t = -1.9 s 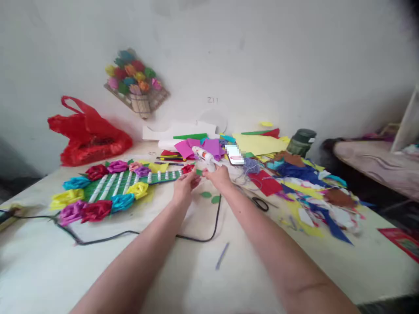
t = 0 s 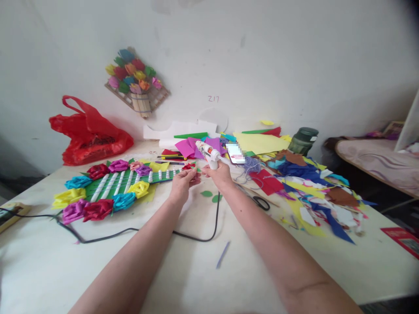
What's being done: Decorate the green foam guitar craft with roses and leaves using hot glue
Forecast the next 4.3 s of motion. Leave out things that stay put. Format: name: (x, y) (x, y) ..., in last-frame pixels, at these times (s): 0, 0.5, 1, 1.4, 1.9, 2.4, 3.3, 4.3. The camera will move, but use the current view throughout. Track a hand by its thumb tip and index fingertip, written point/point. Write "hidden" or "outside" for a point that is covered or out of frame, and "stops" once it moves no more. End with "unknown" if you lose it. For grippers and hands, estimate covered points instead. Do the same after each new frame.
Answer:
small green leaf cutout: (198, 171) (197, 172) (191, 169) (185, 166) stops
left hand: (197, 169)/(197, 173) (195, 169)/(194, 174) (188, 167)/(186, 172) (182, 165)/(180, 169) stops
right hand: (201, 168)/(205, 167) (201, 171)/(204, 170) (203, 169)/(207, 168) (207, 166)/(211, 171) (209, 166)/(214, 172) stops

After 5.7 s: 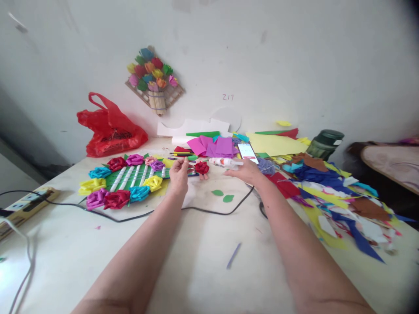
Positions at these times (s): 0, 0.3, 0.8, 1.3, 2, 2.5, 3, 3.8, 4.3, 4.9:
white hot glue gun: (227, 163) (224, 175) (220, 184) stops
small green leaf cutout: (192, 158) (193, 158) (200, 160) (210, 162) hidden hidden hidden (219, 162) stops
left hand: (189, 158)/(188, 162) (190, 158)/(189, 162) (196, 161)/(195, 164) (206, 166)/(208, 168) (210, 169)/(212, 168) stops
right hand: (224, 173)/(228, 168) (229, 180)/(226, 172) (226, 194)/(225, 180) (214, 167)/(213, 165) (213, 167)/(213, 171) (215, 169)/(213, 172) (215, 169)/(215, 173) (225, 161)/(221, 162) (225, 161)/(222, 161) (224, 160)/(223, 159)

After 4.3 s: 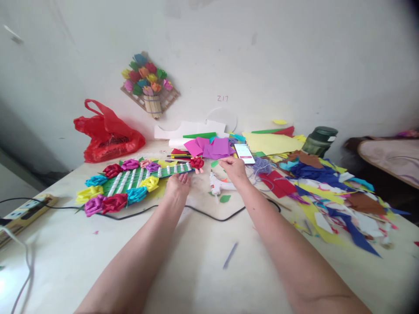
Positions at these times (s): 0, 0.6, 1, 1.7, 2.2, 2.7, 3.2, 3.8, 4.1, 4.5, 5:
green foam guitar with roses: (136, 179) (134, 179) (134, 177) (134, 178) (136, 177) (135, 179) (133, 180) (129, 185) stops
small green leaf cutout: (215, 163) (214, 162) (216, 158) (215, 158) (212, 160) (214, 159) (220, 157) (214, 163) (212, 165) (209, 167) (204, 171)
left hand: (180, 175)/(178, 171) (178, 172)/(176, 169) (178, 171)/(175, 167) (176, 168)/(174, 164) (175, 168)/(174, 162) (177, 170)/(177, 166) (177, 177)/(174, 173) (191, 171)/(186, 167) (197, 175)/(198, 167) (195, 173)/(198, 169) (195, 171)/(197, 170)
right hand: (220, 162)/(217, 162) (219, 161)/(218, 160) (222, 158)/(223, 157) (220, 158)/(223, 159) (219, 160)/(220, 160) (222, 160)/(224, 161) (228, 158)/(230, 159) (220, 162)/(223, 163) unknown

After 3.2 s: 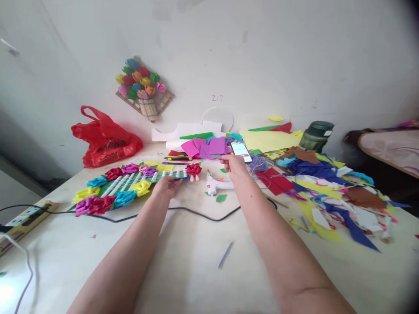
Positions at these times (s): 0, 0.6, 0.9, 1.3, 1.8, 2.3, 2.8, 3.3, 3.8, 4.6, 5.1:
small green leaf cutout: (215, 157) (209, 163) (207, 165) (205, 168) (200, 171) (200, 172) (200, 171) hidden hidden (195, 169) (195, 171)
left hand: (174, 178)/(171, 174) (187, 172)/(182, 168) (193, 176)/(194, 168) (191, 174)/(194, 169) (191, 172)/(193, 170) (191, 176)/(194, 170) (190, 175)/(194, 171) (188, 175)/(193, 170) stops
right hand: (223, 157)/(225, 158) (215, 162)/(218, 163) unknown

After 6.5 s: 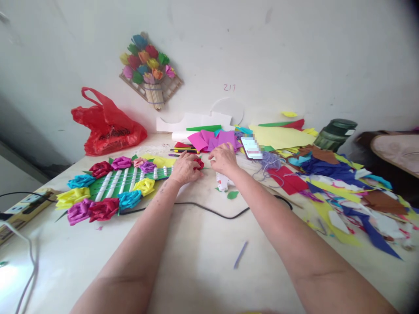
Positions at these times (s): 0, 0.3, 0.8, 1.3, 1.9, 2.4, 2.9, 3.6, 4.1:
green foam guitar with roses: (131, 181) (131, 181) (131, 181) (131, 181) (131, 181) (132, 182) (129, 179) (131, 170) (139, 162)
small green leaf cutout: hidden (207, 169) (207, 169) (207, 169) (207, 169) hidden hidden hidden (215, 164)
left hand: (199, 170)/(201, 170) (198, 170)/(201, 170) (198, 171)/(201, 172) (201, 173)/(202, 174) (191, 166)/(197, 167) (171, 172)/(170, 172) (166, 170)/(166, 170) (169, 166)/(159, 158) (177, 164)/(168, 155)
right hand: (212, 161)/(209, 160) (214, 165)/(208, 166) (208, 169)/(203, 171) (207, 168)/(205, 169) (222, 159)/(215, 157) (228, 156)/(222, 151) (227, 157)/(221, 153) (230, 159)/(223, 155) (226, 159)/(223, 159)

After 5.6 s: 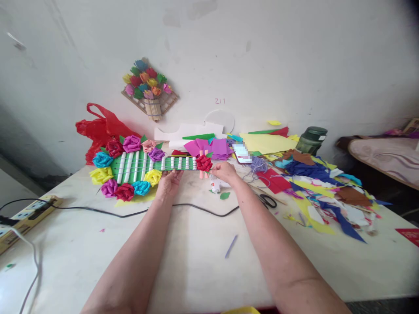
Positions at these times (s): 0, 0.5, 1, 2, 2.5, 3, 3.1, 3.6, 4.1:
green foam guitar with roses: (143, 166) (144, 166) (142, 167) (150, 163) (151, 163) (146, 165) (144, 166) (144, 169) (153, 171)
left hand: (176, 170)/(169, 162) (176, 170)/(169, 162) (174, 170)/(167, 162) (179, 171)/(173, 162) (179, 172)/(174, 162) (177, 171)/(171, 163) (176, 171)/(169, 163) (178, 169)/(173, 164) (183, 166)/(180, 168)

